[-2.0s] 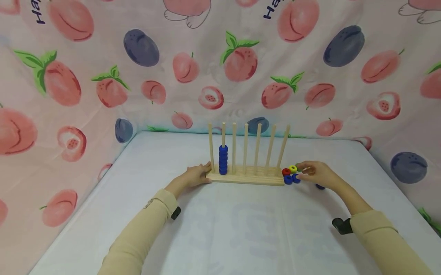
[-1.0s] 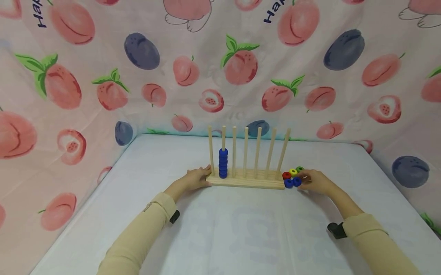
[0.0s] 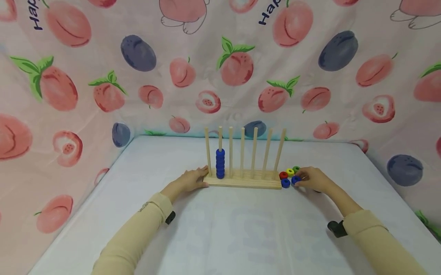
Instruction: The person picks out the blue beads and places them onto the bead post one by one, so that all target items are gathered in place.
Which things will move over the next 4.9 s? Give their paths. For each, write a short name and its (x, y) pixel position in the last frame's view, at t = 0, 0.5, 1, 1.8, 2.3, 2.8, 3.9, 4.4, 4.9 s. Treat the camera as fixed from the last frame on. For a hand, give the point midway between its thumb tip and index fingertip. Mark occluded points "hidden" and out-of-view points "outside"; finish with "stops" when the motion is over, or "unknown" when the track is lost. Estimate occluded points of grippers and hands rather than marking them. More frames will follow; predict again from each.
blue bead: (296, 180) (292, 180) (288, 179) (276, 178) (267, 173) (256, 167) (235, 155) (229, 148) (228, 140)
right hand: (296, 181) (292, 181) (288, 180) (276, 179) (267, 173) (257, 168) (235, 155) (230, 148) (229, 141)

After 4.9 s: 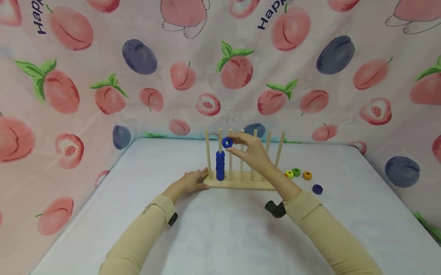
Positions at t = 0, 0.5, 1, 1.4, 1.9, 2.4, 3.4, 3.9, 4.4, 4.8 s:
blue bead: (227, 142) (223, 136) (219, 128) (220, 125) (220, 126) (220, 128) (220, 148) stops
right hand: (228, 143) (225, 136) (220, 128) (220, 126) (220, 126) (219, 129) (219, 129) (225, 131) (234, 134) (247, 137)

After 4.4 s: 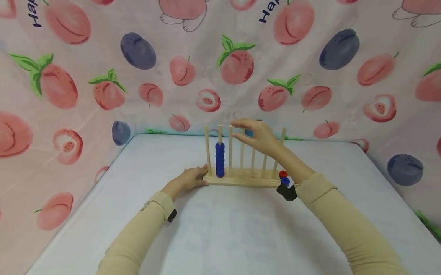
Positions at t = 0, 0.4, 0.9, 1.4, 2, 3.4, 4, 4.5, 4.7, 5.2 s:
right hand: (234, 131) (247, 134) (261, 150) (278, 165) (286, 177) (288, 183) (288, 182) (287, 182) (287, 182) (283, 180)

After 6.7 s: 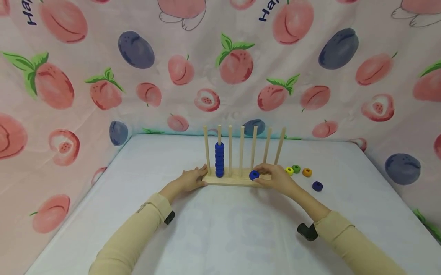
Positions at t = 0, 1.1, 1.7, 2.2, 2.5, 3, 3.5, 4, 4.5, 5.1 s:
blue bead: (254, 176) (239, 163) (227, 156) (227, 140) (225, 134) (222, 128) (221, 123) (220, 122) (220, 128) (220, 140)
right hand: (254, 176) (239, 163) (228, 156) (228, 140) (227, 135) (223, 129) (222, 124) stops

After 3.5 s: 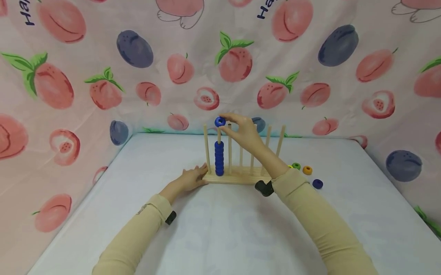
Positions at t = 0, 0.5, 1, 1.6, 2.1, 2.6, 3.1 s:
blue bead: (220, 121) (219, 120) (219, 126) (220, 138) stops

